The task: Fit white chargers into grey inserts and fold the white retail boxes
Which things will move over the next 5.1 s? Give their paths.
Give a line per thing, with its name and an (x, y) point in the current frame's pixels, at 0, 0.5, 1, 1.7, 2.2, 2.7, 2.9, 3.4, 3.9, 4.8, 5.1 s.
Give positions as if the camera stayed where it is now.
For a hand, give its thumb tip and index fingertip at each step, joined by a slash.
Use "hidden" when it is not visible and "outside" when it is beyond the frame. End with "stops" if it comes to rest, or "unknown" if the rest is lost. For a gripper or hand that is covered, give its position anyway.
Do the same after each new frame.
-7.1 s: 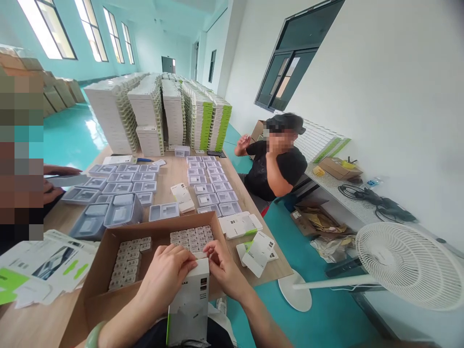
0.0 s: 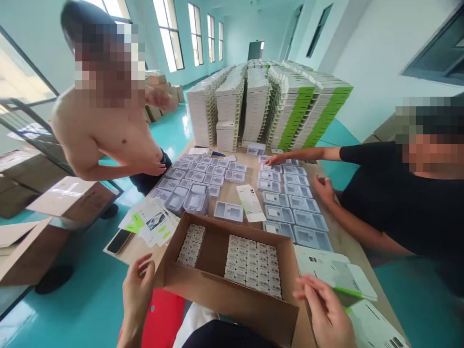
white and green retail box: (157, 223) (157, 224) (173, 228) (235, 265) (228, 280) (242, 312) (245, 312) (242, 313) (242, 321) (241, 324) (243, 331)
left hand: (156, 257)/(154, 255) (148, 230)/(148, 233) (161, 247)/(160, 242) (191, 250)/(198, 230) (218, 262)/(234, 247) (244, 304)/(252, 293) (246, 289)/(246, 274) (234, 282)/(233, 266) (235, 285)/(237, 282) (221, 266)/(229, 274) (224, 268)/(232, 280)

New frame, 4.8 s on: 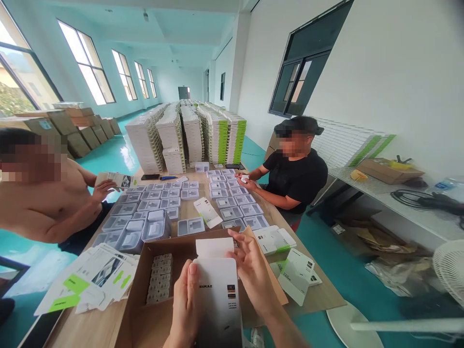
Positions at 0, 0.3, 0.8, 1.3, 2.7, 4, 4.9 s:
white and green retail box: (217, 295) (219, 298) (215, 295) (218, 297) (199, 285) (218, 310) (228, 316)
left hand: (193, 262)/(202, 272) (196, 263)/(205, 276) (192, 259)/(198, 271) (200, 261)/(204, 277) (210, 296)/(190, 260) (228, 326)/(214, 281) (222, 317)/(218, 282)
right hand: (228, 253)/(225, 240) (221, 257)/(214, 239) (235, 263)/(225, 261) (231, 246)/(228, 235) (231, 300)/(207, 267) unknown

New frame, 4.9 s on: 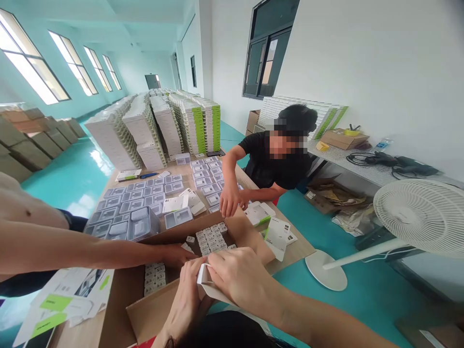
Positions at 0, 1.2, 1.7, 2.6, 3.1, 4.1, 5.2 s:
white and green retail box: (216, 285) (199, 261) (207, 281) (209, 289) (209, 288) (195, 264) (191, 270)
left hand: (212, 287)/(205, 259) (195, 270)/(183, 250) (194, 255)/(186, 237) (200, 256)/(196, 248) (203, 261)/(200, 260) (179, 253)/(186, 253) (169, 238)/(185, 241)
right hand: (211, 265)/(215, 273) (222, 252)/(211, 237) (212, 229)/(215, 247) (210, 242)/(210, 244) (217, 245)/(214, 249) (207, 246)/(200, 255) (197, 244)/(189, 242)

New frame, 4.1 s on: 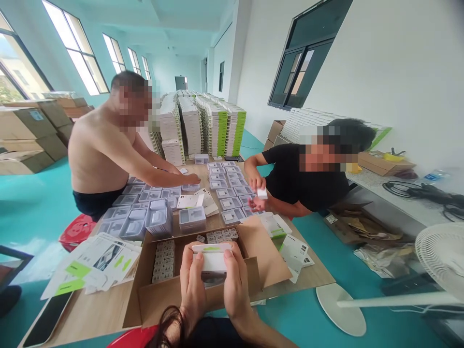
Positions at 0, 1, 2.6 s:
white and green retail box: (212, 262) (206, 268) (214, 249)
left hand: (199, 248)/(203, 250) (190, 232)/(201, 238) (215, 256)/(215, 256)
right hand: (228, 248)/(218, 255) (216, 243)/(207, 239) (227, 242)/(224, 233)

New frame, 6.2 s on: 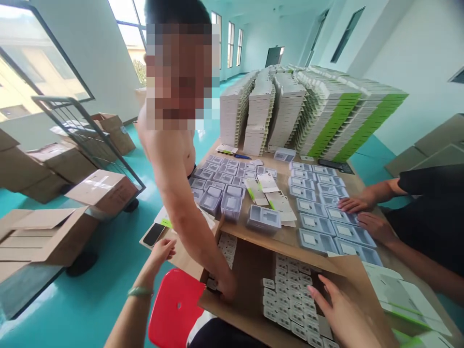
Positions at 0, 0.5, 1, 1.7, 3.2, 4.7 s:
white and green retail box: (181, 215) (181, 215) (176, 214) (165, 227) (272, 281) (290, 340)
left hand: (183, 234)/(180, 244) (180, 230)/(182, 232) (176, 229)/(177, 230) (137, 274)/(136, 264) outside/(332, 340) outside
right hand: (311, 283)/(315, 277) (296, 277)/(296, 275) (290, 274)/(290, 272) (277, 298)/(267, 283) (408, 344)/(328, 292) outside

